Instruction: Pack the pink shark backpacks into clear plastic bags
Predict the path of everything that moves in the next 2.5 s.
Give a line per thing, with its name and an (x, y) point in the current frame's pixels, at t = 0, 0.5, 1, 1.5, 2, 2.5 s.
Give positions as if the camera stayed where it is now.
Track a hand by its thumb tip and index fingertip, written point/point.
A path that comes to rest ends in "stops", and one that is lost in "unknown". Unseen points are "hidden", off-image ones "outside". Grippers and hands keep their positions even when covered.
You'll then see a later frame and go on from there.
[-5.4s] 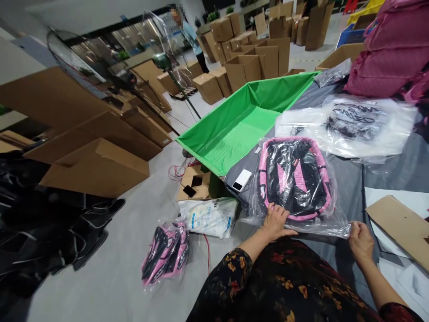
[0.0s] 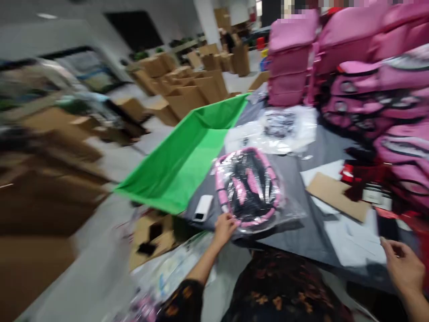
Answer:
pink backpack in clear plastic bag: (247, 189) (245, 186) (244, 186) (249, 183) stops
strip of clear tape: hidden outside outside (251, 220) (242, 216) (241, 220)
right hand: (379, 237)/(381, 244) outside outside (250, 222)/(259, 225) (246, 215)/(245, 208) (240, 224)/(243, 221)

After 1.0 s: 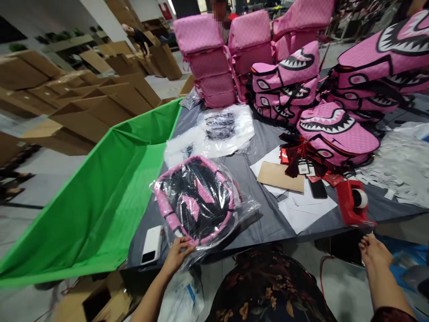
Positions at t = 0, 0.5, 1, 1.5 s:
pink backpack in clear plastic bag: (195, 200) (199, 196) (201, 192) (203, 192)
strip of clear tape: (367, 233) (208, 234) (203, 232) (203, 237)
left hand: (202, 244)/(194, 251) (203, 242)/(201, 242) (206, 236)/(203, 240) (203, 239)/(201, 243)
right hand: (368, 224)/(370, 238) (206, 238)/(218, 236) (207, 229)/(204, 223) (203, 242)/(205, 237)

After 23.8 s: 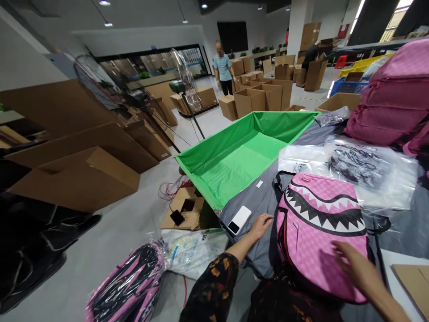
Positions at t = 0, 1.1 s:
left hand: (273, 223)/(277, 221) (290, 225)/(288, 214)
right hand: (324, 249)/(317, 242) (299, 262)/(297, 270)

